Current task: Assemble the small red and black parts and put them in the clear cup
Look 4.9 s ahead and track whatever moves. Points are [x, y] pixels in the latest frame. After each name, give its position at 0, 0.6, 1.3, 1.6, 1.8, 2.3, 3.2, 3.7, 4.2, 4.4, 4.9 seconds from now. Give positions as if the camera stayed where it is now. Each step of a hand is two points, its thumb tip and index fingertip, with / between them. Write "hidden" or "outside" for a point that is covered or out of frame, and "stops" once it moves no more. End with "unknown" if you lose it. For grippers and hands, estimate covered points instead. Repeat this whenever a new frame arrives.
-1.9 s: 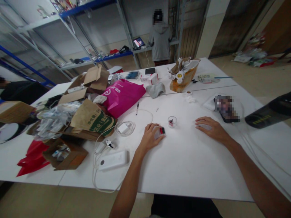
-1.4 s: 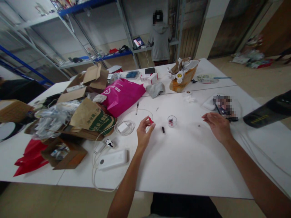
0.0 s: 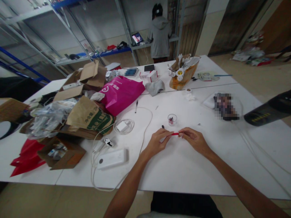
small red sleeve: [175, 134] [175, 135] [176, 136] [176, 134] [176, 135] [177, 135] [176, 135] [176, 134] [176, 133] [174, 131] [165, 121]
left hand: [171, 137]/[175, 133] [170, 138]/[176, 133] [170, 138]/[176, 135] [170, 137]/[175, 134] [169, 137]/[176, 134] [169, 138]/[176, 135] [171, 137]/[175, 133] [172, 137]/[174, 133] [172, 137]/[174, 133] [170, 135]/[170, 132] [164, 129]/[163, 127]
right hand: [180, 135]/[179, 134] [179, 136]/[177, 136] [180, 133]/[179, 139] [179, 136]/[179, 138] [179, 135]/[179, 139] [180, 134]/[184, 144] [181, 132]/[183, 139] [181, 135]/[180, 133] [181, 133]/[180, 134] [179, 131]/[178, 131] [168, 117]/[167, 119]

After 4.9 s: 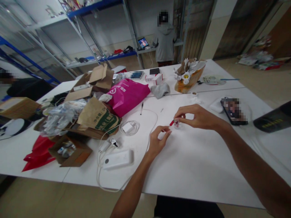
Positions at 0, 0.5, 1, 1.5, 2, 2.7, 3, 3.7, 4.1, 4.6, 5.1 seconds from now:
small red sleeve: [172, 123] [180, 112] [178, 118] [178, 120] stops
small black sleeve: [170, 129] [170, 129] [170, 129] [170, 129] [170, 129] [170, 129] [170, 129] [170, 129] [171, 130] [157, 120] [158, 120]
tiny metal clip: [205, 128] [205, 128] [205, 128] [205, 128] [205, 128] [205, 128] [205, 128] [205, 128] [205, 129] [211, 121] [210, 121]
left hand: [170, 131]/[170, 130] [167, 128]/[167, 127] [168, 129]/[168, 128] [168, 129]/[168, 128] [169, 130]/[169, 128] [169, 130]/[170, 129] [169, 130]/[170, 129] [172, 138]/[170, 126] [172, 136]/[169, 127] [159, 124]/[153, 116] [158, 124]/[154, 117]
right hand: [176, 120]/[174, 121] [183, 109]/[182, 110] [182, 116]/[179, 117] [182, 118]/[178, 119] [181, 118]/[178, 120] [181, 118]/[178, 120] [182, 117]/[178, 120] [200, 114]/[198, 113] [205, 129]/[205, 129] [214, 120]/[213, 120] [211, 121]/[211, 119]

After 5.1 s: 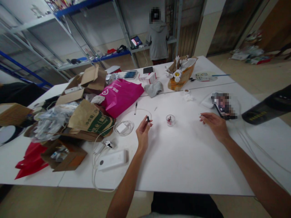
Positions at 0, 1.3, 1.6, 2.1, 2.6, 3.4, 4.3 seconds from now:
small black sleeve: [148, 119] [175, 136] [175, 136] [174, 134] stops
tiny metal clip: [201, 117] hidden hidden [179, 134] [178, 134] [179, 134] [181, 132]
left hand: [150, 123]/[146, 116] [171, 140]/[176, 135] [171, 140]/[176, 135] [170, 139]/[175, 133] [170, 138]/[174, 133] [171, 139]/[174, 133] [171, 137]/[171, 134]
right hand: [201, 117]/[201, 115] [178, 139]/[177, 137] [178, 137]/[178, 138] [178, 136]/[177, 135] [179, 136]/[179, 135] [180, 135]/[180, 136] [182, 133]/[183, 132]

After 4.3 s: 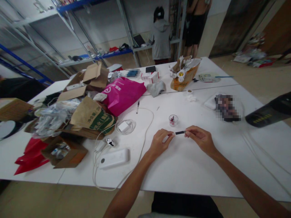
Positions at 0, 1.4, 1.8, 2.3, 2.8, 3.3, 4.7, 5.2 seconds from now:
small black sleeve: [180, 133] [175, 118] [175, 120] stops
left hand: [174, 137]/[174, 134] [168, 135]/[168, 134] [168, 135]/[169, 134] stops
right hand: [186, 133]/[186, 133] [177, 114]/[176, 115] [176, 117]/[175, 117] stops

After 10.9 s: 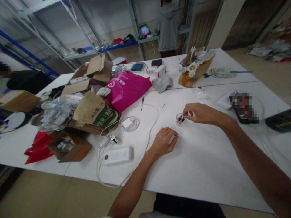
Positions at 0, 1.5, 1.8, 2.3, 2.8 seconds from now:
left hand: [177, 137]/[178, 137] [178, 138]/[178, 137] [177, 137]/[178, 138] [173, 133]/[174, 134] [160, 122]/[158, 122]
right hand: [185, 116]/[185, 118] [185, 117]/[184, 118] [185, 117]/[184, 118] [195, 109]/[195, 109] [223, 128]/[226, 128]

